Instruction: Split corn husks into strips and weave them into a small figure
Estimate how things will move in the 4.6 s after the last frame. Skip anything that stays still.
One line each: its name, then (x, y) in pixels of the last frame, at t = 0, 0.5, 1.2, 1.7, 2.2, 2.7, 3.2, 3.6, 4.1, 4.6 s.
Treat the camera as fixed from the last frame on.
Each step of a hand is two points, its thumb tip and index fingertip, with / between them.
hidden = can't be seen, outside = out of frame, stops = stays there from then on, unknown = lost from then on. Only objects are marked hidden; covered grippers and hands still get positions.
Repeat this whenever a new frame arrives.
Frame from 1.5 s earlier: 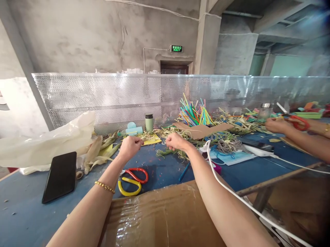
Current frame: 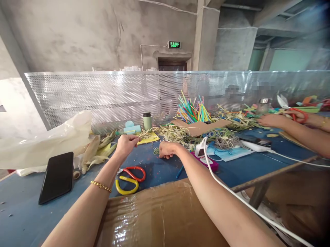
pale corn husk strip figure: (140, 138) (141, 137) (141, 138) (141, 142) (137, 144) (138, 144) (141, 144) (129, 140) stops
left hand: (138, 140)/(139, 143) (141, 137)/(142, 139) (142, 139)/(143, 141) (147, 137)/(147, 139) (145, 139)/(145, 140) (146, 140)/(146, 141) (148, 140)/(149, 141) (132, 131)/(133, 131) (136, 134)/(137, 135) (138, 135)/(139, 136)
right hand: (161, 158)/(164, 156) (156, 137)/(158, 138) (158, 155)/(158, 151) (147, 135)/(150, 137) (169, 123)/(173, 122) (150, 136)/(154, 141) (148, 134)/(151, 139) (163, 130)/(165, 135) (164, 137)/(164, 133) (146, 138)/(147, 141)

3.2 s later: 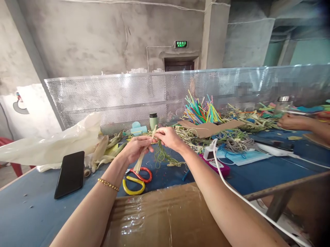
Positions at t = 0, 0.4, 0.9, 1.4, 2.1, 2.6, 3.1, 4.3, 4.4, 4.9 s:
pale corn husk strip figure: (147, 145) (135, 140) (138, 141) (137, 142) (150, 143) (140, 145) (143, 143) (144, 135) (145, 135) (154, 138)
tangle of green string: (163, 154) (169, 147) (169, 149) (169, 151) (167, 151) (168, 150) (169, 151) hidden hidden (169, 151)
left hand: (154, 141)/(155, 142) (138, 132)/(139, 132) (143, 135)/(144, 136) (145, 135)/(145, 137) (153, 151)/(155, 154) (147, 137)/(148, 139) (149, 139)/(151, 141) (145, 136)/(145, 142) (144, 138)/(145, 144) (153, 141)/(155, 145)
right hand: (154, 134)/(157, 140) (169, 131)/(171, 136) (170, 138)/(170, 134) (152, 139)/(153, 142) (153, 140)/(154, 141) (154, 137)/(156, 139) (159, 134)/(160, 136) (150, 140)/(149, 144) (151, 140)/(150, 143) (152, 136)/(157, 138)

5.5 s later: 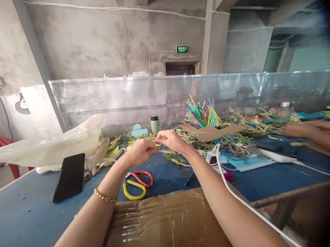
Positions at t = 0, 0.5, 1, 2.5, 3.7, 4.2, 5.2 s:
pale corn husk strip figure: (155, 144) (149, 140) (145, 139) (148, 139) (149, 138) (149, 139) (151, 139)
left hand: (155, 151)/(157, 156) (147, 144)/(149, 149) (146, 139)/(147, 143) (150, 139)/(151, 141) (151, 139)/(150, 141) (147, 143)/(149, 147) (149, 144)/(151, 150)
right hand: (154, 141)/(158, 143) (152, 143)/(153, 149) (148, 143)/(152, 149) (149, 141)/(153, 144) (153, 140)/(150, 140) (154, 140)/(150, 135) (154, 140)/(153, 143)

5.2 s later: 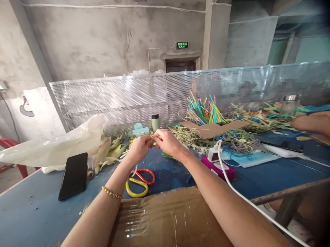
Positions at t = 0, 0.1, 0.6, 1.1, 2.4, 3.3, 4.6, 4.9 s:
pale corn husk strip figure: (153, 138) (153, 138) (151, 139) (152, 138) (140, 143) (146, 147) (151, 155) (152, 151)
left hand: (151, 142)/(152, 148) (151, 141)/(152, 146) (153, 142)/(154, 144) (151, 139)/(154, 140) (142, 134)/(143, 135) (148, 135)/(148, 137) (156, 149)/(155, 152) (156, 147)/(155, 149)

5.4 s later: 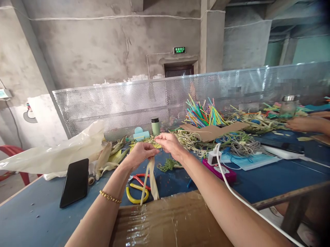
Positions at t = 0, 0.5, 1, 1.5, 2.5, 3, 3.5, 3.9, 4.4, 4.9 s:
pale corn husk strip figure: (152, 158) (156, 160) (155, 152) (153, 151) (153, 149) (153, 146) (150, 147) (154, 148) (155, 146) (156, 144)
left hand: (160, 152)/(155, 156) (161, 154)/(157, 158) (155, 145)/(154, 149) (153, 143)/(152, 146) (152, 143)/(150, 135) (150, 141)/(152, 142) (152, 141)/(151, 146) (153, 141)/(152, 142) stops
right hand: (155, 140)/(156, 141) (156, 140)/(157, 141) (156, 142)/(156, 143) (154, 147)/(155, 150) (153, 142)/(157, 145) (153, 140)/(154, 143) (153, 142)/(153, 143) (152, 138)/(159, 143) (153, 138)/(157, 142) (155, 137)/(160, 140)

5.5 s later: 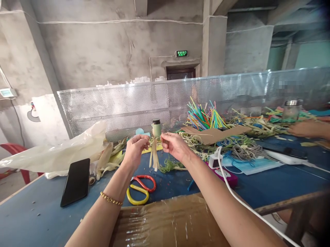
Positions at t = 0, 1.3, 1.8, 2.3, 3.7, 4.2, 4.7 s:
pale corn husk strip figure: (154, 145) (154, 146) (150, 147) (137, 150) (124, 141) (137, 141) (135, 138)
red and yellow scissors: (139, 187) (139, 187) (139, 187) (139, 187) (150, 165) (154, 158) (155, 157)
tangle of green string: (168, 166) (166, 165) (167, 166) (177, 158) hidden hidden hidden
left hand: (148, 140)/(148, 141) (150, 140)/(152, 140) (154, 142)/(153, 147) (143, 143)/(143, 144) (125, 141)/(126, 139) (137, 143)/(139, 141) (135, 141)/(136, 139)
right hand: (161, 136)/(163, 138) (157, 135)/(161, 139) (158, 134)/(159, 138) (168, 141)/(168, 143) (143, 152)/(147, 167) (153, 139)/(147, 155) (150, 141)/(151, 155)

